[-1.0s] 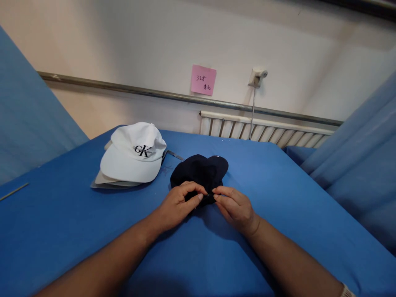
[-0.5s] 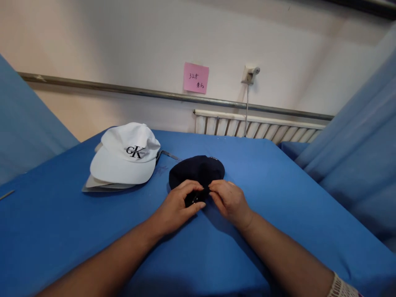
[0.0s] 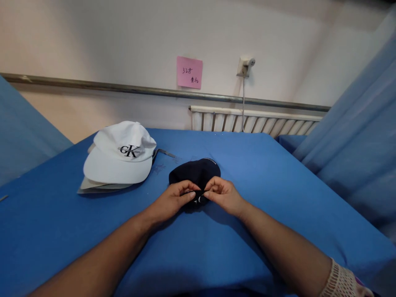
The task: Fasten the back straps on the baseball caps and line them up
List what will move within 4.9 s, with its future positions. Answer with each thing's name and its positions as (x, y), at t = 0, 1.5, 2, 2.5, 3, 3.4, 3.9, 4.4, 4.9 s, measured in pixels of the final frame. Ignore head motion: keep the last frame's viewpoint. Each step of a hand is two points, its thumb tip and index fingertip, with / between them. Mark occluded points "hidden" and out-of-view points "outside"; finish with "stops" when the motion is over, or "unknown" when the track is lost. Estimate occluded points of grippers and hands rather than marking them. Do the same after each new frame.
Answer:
navy baseball cap: (196, 179) (197, 180) (196, 178) (196, 178) (195, 177) (191, 174) (193, 178) (193, 176) (198, 169)
left hand: (199, 194)/(200, 193) (204, 203)/(203, 198) (203, 205)/(202, 197) (207, 203)/(203, 195) (199, 194)/(198, 192) (188, 182)/(188, 182) (197, 195)/(195, 189) (189, 196)/(196, 191) (189, 195)/(197, 185)
right hand: (204, 194)/(208, 192) (206, 196)/(209, 197) (205, 192)/(208, 194) (205, 191)/(207, 194) (208, 195)/(206, 196) (211, 199)/(207, 199) (205, 196)/(206, 199) (208, 201)/(206, 197) (223, 186)/(219, 184)

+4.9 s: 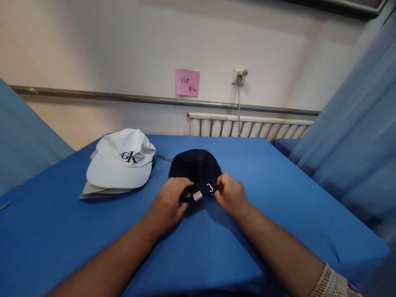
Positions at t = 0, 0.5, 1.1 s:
left hand: (187, 199)/(195, 188) (193, 211)/(198, 199) (191, 204)/(191, 196)
right hand: (220, 189)/(216, 187) (222, 196)/(215, 194) (206, 204)/(207, 202)

